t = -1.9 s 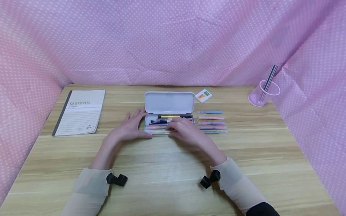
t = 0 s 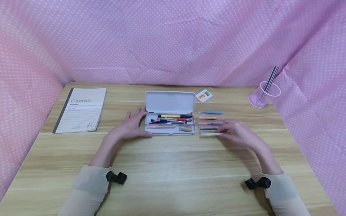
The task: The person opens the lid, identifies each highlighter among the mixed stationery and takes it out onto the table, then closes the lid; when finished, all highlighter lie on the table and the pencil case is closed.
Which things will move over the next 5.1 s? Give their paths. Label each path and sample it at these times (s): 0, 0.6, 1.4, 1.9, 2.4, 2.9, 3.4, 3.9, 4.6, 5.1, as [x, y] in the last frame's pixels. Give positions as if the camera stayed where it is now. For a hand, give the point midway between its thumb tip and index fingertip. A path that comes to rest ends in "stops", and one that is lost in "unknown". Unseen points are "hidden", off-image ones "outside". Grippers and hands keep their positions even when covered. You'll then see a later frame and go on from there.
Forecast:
right hand: [218, 136] [217, 138] [218, 139] [218, 139] [218, 139] [218, 138] [217, 138] [202, 133] [164, 131] [164, 132]

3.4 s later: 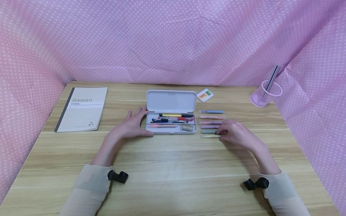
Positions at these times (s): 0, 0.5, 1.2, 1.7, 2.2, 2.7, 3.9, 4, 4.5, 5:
orange highlighter: [163, 126] [163, 126] [163, 126] [162, 126] [163, 128] [163, 129] [163, 131] [163, 131] [176, 127] [207, 131]
right hand: [218, 138] [204, 133] [166, 130] [165, 131] [165, 132] [165, 132] [165, 132] [165, 132] [181, 128] [212, 132]

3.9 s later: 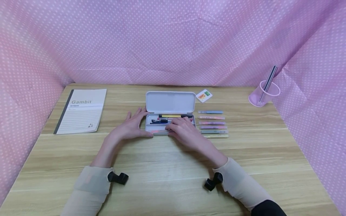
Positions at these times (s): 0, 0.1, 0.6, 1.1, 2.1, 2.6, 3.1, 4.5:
orange highlighter: [163, 131] [163, 131] [175, 128] [207, 132] [214, 140] stops
right hand: [165, 132] [165, 132] [180, 128] [212, 132] [220, 141] stops

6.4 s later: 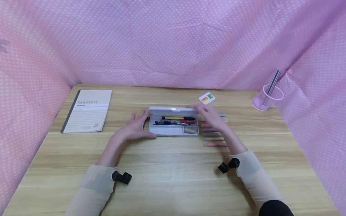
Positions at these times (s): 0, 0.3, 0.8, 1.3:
left hand: [152, 124] [151, 123] [157, 123] [165, 129]
right hand: [190, 106] [180, 118] [176, 128] [176, 130]

